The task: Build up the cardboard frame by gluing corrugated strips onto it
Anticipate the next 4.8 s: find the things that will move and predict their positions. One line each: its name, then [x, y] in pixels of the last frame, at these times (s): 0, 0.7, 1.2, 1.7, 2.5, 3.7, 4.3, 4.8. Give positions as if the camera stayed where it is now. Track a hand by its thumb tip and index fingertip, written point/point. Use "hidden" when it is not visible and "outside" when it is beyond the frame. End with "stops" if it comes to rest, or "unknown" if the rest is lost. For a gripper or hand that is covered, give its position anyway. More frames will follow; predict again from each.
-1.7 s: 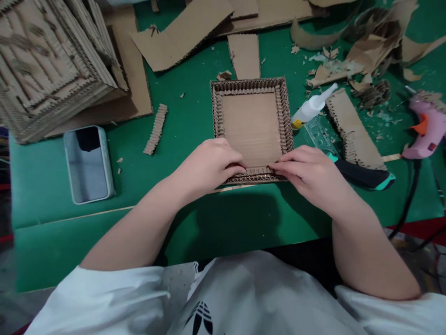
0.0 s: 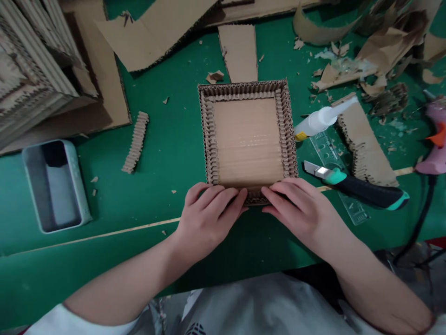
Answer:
left hand: [242, 203]/[247, 195] [242, 201]/[248, 195] [235, 210]/[239, 192] [244, 212]/[249, 199] [243, 201]/[246, 198] [215, 207]/[205, 205] stops
right hand: [268, 202]/[262, 191] [270, 198]/[264, 197] [272, 206]/[268, 193] [284, 211]/[287, 195] [269, 200]/[264, 197] [227, 222]/[227, 199] [227, 222]/[225, 200] [230, 209]/[229, 193]

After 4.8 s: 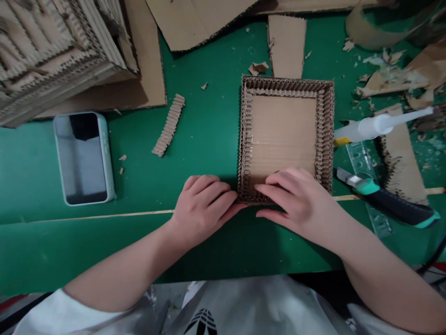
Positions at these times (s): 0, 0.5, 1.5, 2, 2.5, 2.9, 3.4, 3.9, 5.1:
left hand: [242, 200]/[234, 199] [241, 201]/[233, 198] [261, 211]/[278, 202] [273, 207]/[281, 203] [277, 210]/[285, 206] [276, 209]/[287, 206] [275, 213]/[292, 205] [276, 212]/[291, 205] [276, 208]/[300, 200]
right hand: [260, 206]/[258, 189] [267, 202]/[261, 191] [309, 198]/[302, 188] [308, 199]/[303, 191] [317, 204]/[317, 199] [318, 200]/[312, 199] [323, 207]/[321, 195] [315, 202]/[309, 197] [303, 199]/[294, 200]

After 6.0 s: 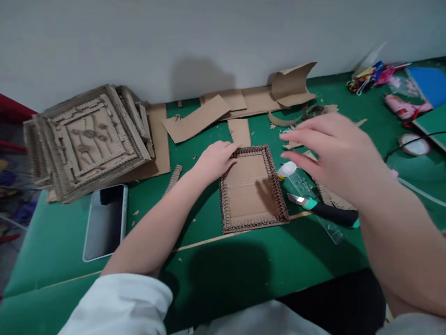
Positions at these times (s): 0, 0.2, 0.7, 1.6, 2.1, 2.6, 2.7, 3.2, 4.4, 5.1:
rectangular cardboard frame: [252, 188] [253, 189] [255, 191] [257, 199] [240, 212] [236, 201] [235, 201] [235, 202] [238, 200] [239, 199]
left hand: [235, 159]/[240, 144] [231, 157]/[240, 142] [232, 157]/[239, 142] [225, 166]/[232, 161] [189, 203]/[196, 187] [176, 218]/[189, 204] [177, 218]/[189, 204] [183, 217]/[195, 206] [187, 214]/[192, 199] [187, 213]/[192, 200]
right hand: [285, 155]/[280, 145] [263, 154]/[264, 150] [257, 154]/[257, 149] [285, 122]/[288, 124] [279, 237]/[277, 219] [264, 200]/[260, 186] [265, 198]/[260, 184] [285, 202]/[274, 193] [203, 204]/[189, 203] [203, 201]/[193, 201]

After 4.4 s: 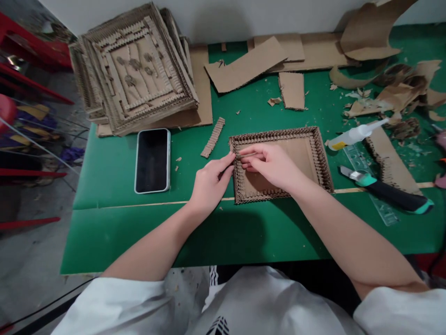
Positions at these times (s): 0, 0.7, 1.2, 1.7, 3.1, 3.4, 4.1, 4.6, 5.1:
white glue bottle: [354, 136] [354, 136] [354, 136] [354, 137] [377, 167] [411, 138] [352, 104] [365, 105] [365, 105]
left hand: [231, 167]/[237, 154] [233, 166]/[237, 155] [233, 166]/[236, 154] [243, 158]/[258, 145] [343, 171]/[368, 154] [329, 152]/[332, 133] [256, 139]/[268, 132] [242, 134]/[236, 120] [243, 152]/[246, 117]
right hand: [249, 160]/[237, 156] [250, 156]/[239, 156] [252, 162]/[238, 161] [364, 132]/[373, 120] [350, 176]/[362, 142] [382, 146]/[383, 124] [337, 110]/[343, 107] [374, 124]/[360, 134] [320, 182]/[314, 176]

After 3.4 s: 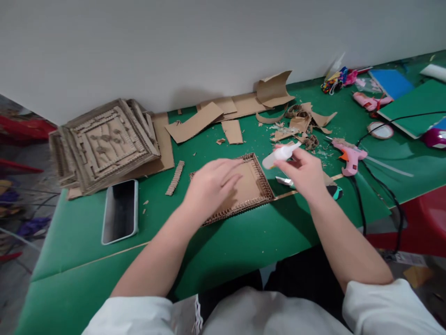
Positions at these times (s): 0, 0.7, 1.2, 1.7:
rectangular cardboard frame: [236, 189] [236, 189] [236, 189] [226, 193]
white glue bottle: [280, 155] [267, 135] [264, 138] [264, 138]
left hand: [238, 173]/[240, 161] [202, 173]/[214, 165] [190, 172]/[188, 162] [196, 184]/[196, 158]
right hand: [273, 162]/[273, 148] [261, 140]/[267, 136] [278, 147]/[278, 153] [255, 194]/[256, 190]

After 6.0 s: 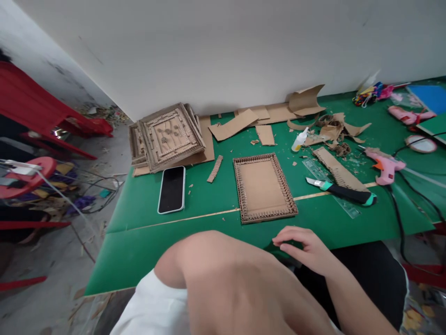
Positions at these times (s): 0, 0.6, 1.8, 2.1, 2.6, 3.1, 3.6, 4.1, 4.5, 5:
long corrugated strip: [215, 168] [215, 168] [231, 155] [253, 165] [274, 174] [271, 177] [255, 156] [226, 159] [233, 156] [231, 155]
short corrugated strip: hidden hidden hidden hidden hidden hidden hidden [342, 172] [327, 173] [303, 175]
right hand: [280, 245]/[273, 244] [275, 239]/[270, 240] [275, 239]/[271, 241] [289, 203]/[283, 196] [285, 175]/[284, 172] [286, 181]/[283, 177] [316, 170]/[313, 165] [339, 164]/[341, 163] [321, 169]/[323, 167] [306, 175]/[300, 168]

